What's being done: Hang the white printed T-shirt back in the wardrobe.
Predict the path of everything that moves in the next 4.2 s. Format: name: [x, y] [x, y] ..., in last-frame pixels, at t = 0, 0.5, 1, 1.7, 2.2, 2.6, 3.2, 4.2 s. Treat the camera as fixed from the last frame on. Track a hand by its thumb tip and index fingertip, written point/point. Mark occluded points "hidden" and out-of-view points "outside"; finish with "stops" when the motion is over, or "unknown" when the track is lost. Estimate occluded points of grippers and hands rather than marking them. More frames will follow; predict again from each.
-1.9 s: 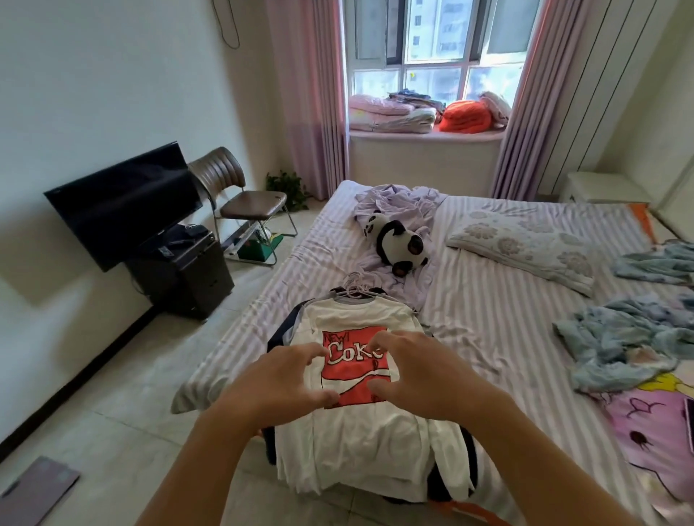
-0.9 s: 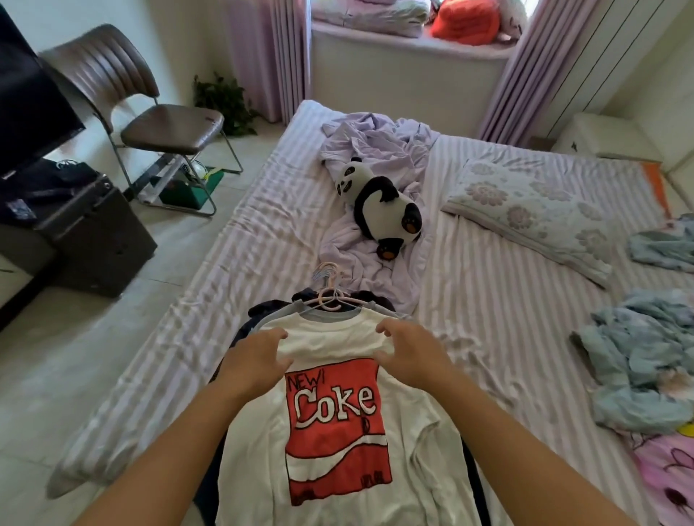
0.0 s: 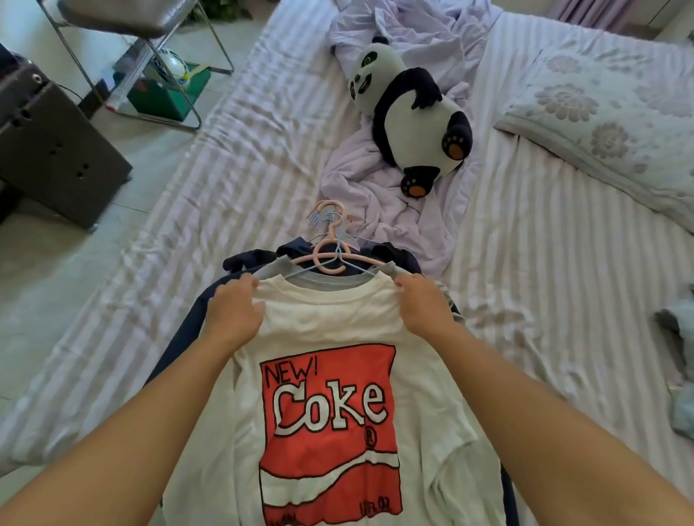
white Coke-print T-shirt on wire hanger: [330, 412] [333, 408] [334, 446] outside hidden hidden hidden hidden
left hand: [258, 302]/[256, 283] [255, 288]/[253, 292] [161, 353]/[168, 376] unknown
right hand: [409, 295]/[398, 288] [418, 282]/[406, 285] [463, 339]/[446, 340] unknown

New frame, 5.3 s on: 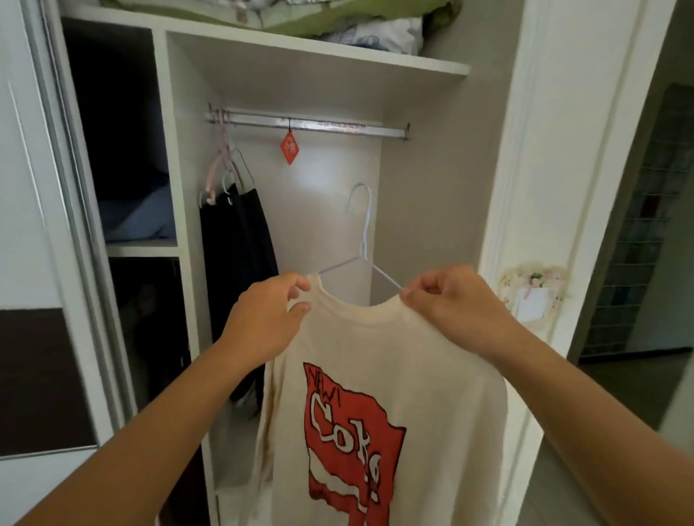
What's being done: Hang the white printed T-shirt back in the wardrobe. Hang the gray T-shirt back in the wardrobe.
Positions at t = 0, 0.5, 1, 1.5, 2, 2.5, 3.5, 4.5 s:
white Coke-print T-shirt on wire hanger: [369, 434] [341, 324] [298, 278] [258, 248] [266, 248] [267, 256] [262, 266] hidden
left hand: [308, 300]/[310, 284] [295, 239]/[291, 230] [269, 209]/[265, 207] [249, 185]/[245, 192] [246, 178]/[244, 187] [247, 189]/[252, 192] [318, 311]/[320, 300] outside
right hand: [405, 290]/[404, 309] [344, 224]/[353, 223] [288, 185]/[293, 187] [265, 148]/[268, 147] [255, 150]/[257, 151] [253, 165]/[258, 170] [340, 302]/[350, 299] outside

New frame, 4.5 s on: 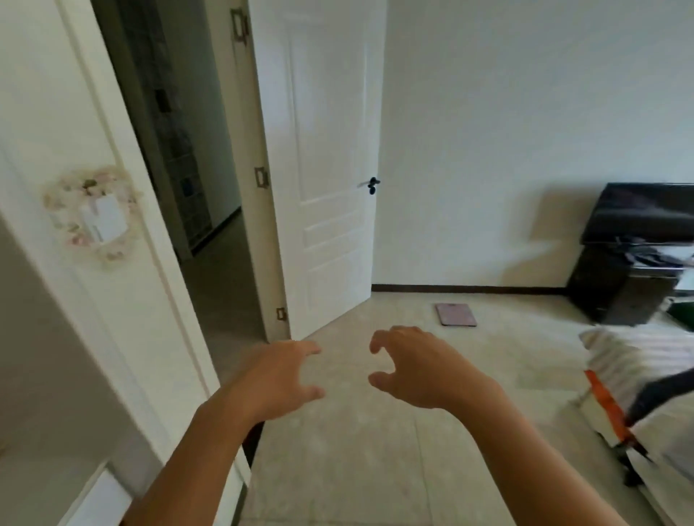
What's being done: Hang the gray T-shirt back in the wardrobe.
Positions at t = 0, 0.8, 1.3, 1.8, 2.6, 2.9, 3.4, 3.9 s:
left hand: [333, 389]/[328, 342] outside outside outside outside outside outside outside
right hand: [365, 371]/[368, 343] outside outside outside outside outside outside outside

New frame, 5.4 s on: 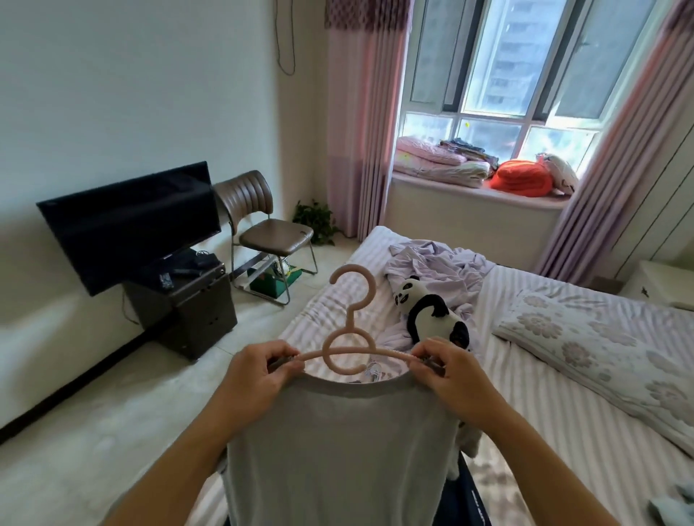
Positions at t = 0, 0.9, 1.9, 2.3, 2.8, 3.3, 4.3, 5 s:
gray T-shirt on pink hanger: [342, 461] outside hidden hidden hidden hidden hidden hidden
right hand: [408, 365]/[409, 368] outside unknown

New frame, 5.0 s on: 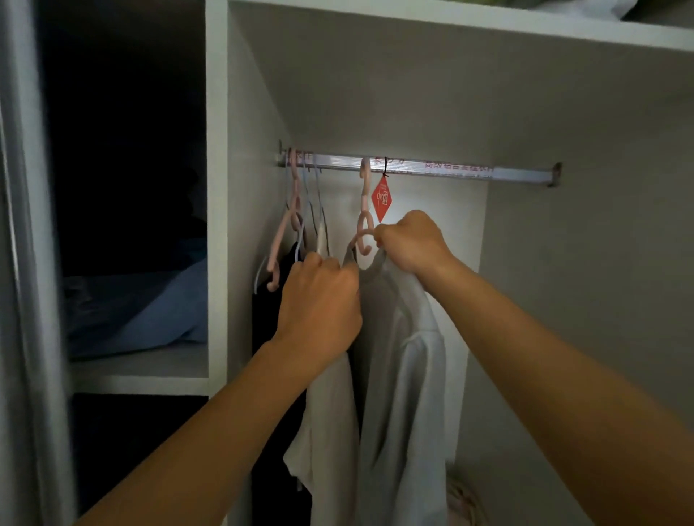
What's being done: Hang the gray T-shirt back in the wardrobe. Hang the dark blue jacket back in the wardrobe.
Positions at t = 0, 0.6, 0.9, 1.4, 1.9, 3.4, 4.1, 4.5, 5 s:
gray T-shirt on pink hanger: [399, 401] [379, 348] [374, 359] [378, 368] [379, 395] hidden hidden hidden hidden
left hand: [353, 282]/[351, 287] [348, 265]/[347, 275] [353, 268]/[347, 284] [364, 283]/[352, 303] [373, 337]/[355, 353] unknown
right hand: [372, 236]/[379, 245] [335, 191]/[343, 198] [342, 202]/[346, 211] [344, 212]/[346, 225] [390, 341]/[400, 345] unknown

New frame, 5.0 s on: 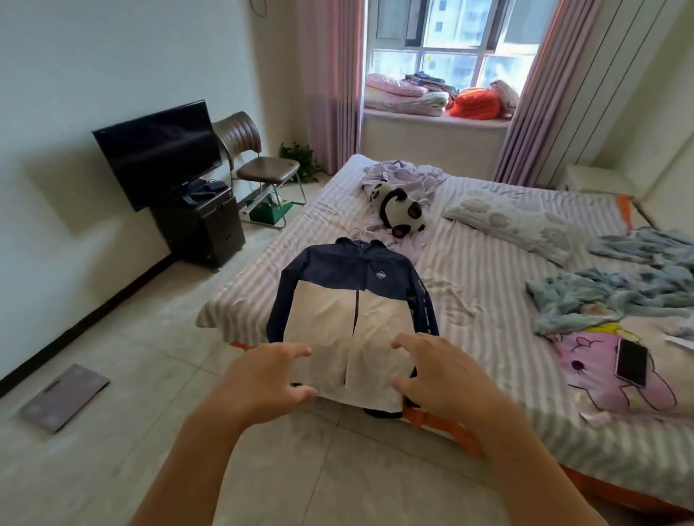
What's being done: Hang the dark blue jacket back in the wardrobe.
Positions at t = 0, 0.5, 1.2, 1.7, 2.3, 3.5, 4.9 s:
dark blue and beige jacket on hanger: [354, 314] [354, 314] [354, 314] [354, 314] [354, 314] [356, 285] [317, 254]
left hand: [320, 389]/[315, 344] [345, 272]/[337, 250] [331, 200]/[330, 195] [340, 204]/[336, 204] [336, 234]/[333, 233] [338, 213]/[341, 215] [257, 175]/[262, 172]
right hand: [387, 371]/[387, 338] [391, 257]/[392, 243] [370, 195]/[371, 193] [376, 197]/[376, 196] [373, 233]/[375, 232] [382, 217]/[378, 214] [335, 164]/[332, 161]

